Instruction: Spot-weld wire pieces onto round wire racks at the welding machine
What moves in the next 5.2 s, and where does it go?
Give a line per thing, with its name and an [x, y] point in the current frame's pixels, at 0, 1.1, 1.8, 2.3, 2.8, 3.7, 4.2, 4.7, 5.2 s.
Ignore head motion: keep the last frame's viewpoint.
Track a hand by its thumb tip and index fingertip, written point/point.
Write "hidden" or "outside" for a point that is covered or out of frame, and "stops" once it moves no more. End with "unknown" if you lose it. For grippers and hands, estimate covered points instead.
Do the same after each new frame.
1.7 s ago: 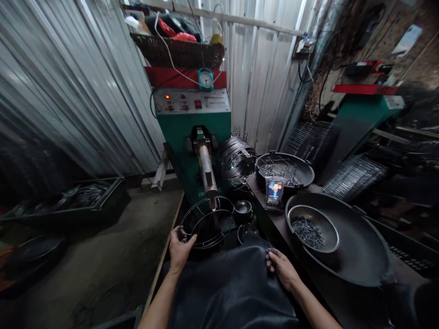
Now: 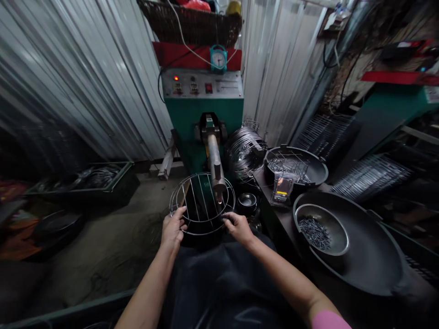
right hand: [224, 219]/[221, 217] [224, 216]/[224, 215] [224, 208]/[224, 208] [241, 214]/[238, 213] [264, 242]/[262, 237] [248, 217]/[247, 214] [228, 211]/[226, 210] [226, 212]/[225, 212] [224, 209]/[223, 209]

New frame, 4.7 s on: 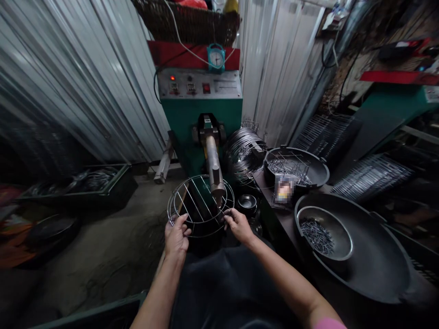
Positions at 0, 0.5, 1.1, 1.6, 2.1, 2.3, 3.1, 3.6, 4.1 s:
round wire rack: [201, 205] [201, 206] [198, 209] [199, 210] [196, 219] [194, 218] [198, 208] [201, 206] [201, 204]
left hand: [188, 215]/[178, 218] [188, 213]/[179, 220] [188, 216]/[177, 225] [179, 206]/[174, 211] [176, 226]/[168, 233] [178, 224]/[167, 229] [183, 215]/[171, 218] [186, 213]/[174, 217] [186, 210]/[176, 217]
right hand: [225, 217]/[223, 216] [223, 213]/[222, 213] [252, 236]/[247, 233] [259, 257]/[255, 252] [261, 256]/[256, 256] [264, 256]/[259, 250] [221, 222]/[220, 222] [224, 220]/[222, 220] [223, 216]/[222, 216]

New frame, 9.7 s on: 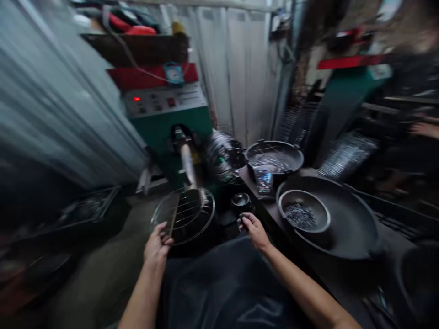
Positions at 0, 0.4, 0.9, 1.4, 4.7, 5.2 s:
round wire rack: [183, 215] [172, 217] [171, 215] [169, 213] [171, 217] [171, 217]
left hand: [162, 220]/[163, 224] [157, 228]/[149, 237] [158, 226]/[151, 233] [157, 222]/[150, 232] unknown
right hand: [236, 220]/[234, 221] [195, 227]/[193, 227] [196, 222]/[193, 222] [192, 217]/[191, 218] [273, 210]/[276, 212] [248, 238]/[251, 238]

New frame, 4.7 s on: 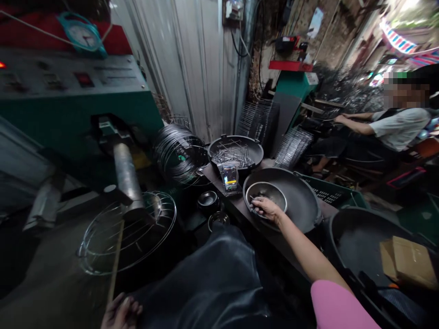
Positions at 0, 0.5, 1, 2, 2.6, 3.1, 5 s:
round wire rack: [128, 233] [128, 233] [130, 228] [131, 223] [130, 224] [135, 225] [127, 232]
right hand: [251, 204]/[253, 205] [228, 236]/[230, 235] [216, 232]/[217, 231] [162, 229]/[163, 230] [159, 224]/[160, 225] [211, 227]/[211, 226] [189, 222]/[188, 221]

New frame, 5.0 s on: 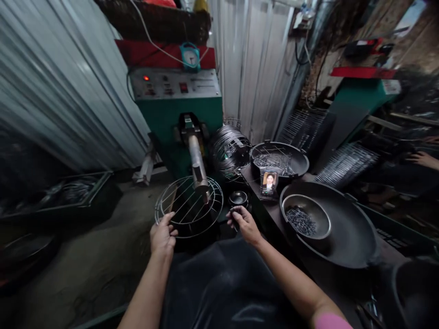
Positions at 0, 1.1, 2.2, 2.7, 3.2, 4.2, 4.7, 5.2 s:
right hand: [233, 213]/[231, 213] [210, 211]/[208, 211] [256, 240]/[253, 240] [254, 238]/[255, 235] [219, 214]/[218, 214] [209, 208]/[209, 209] [233, 217]/[230, 215] [251, 242]/[247, 240]

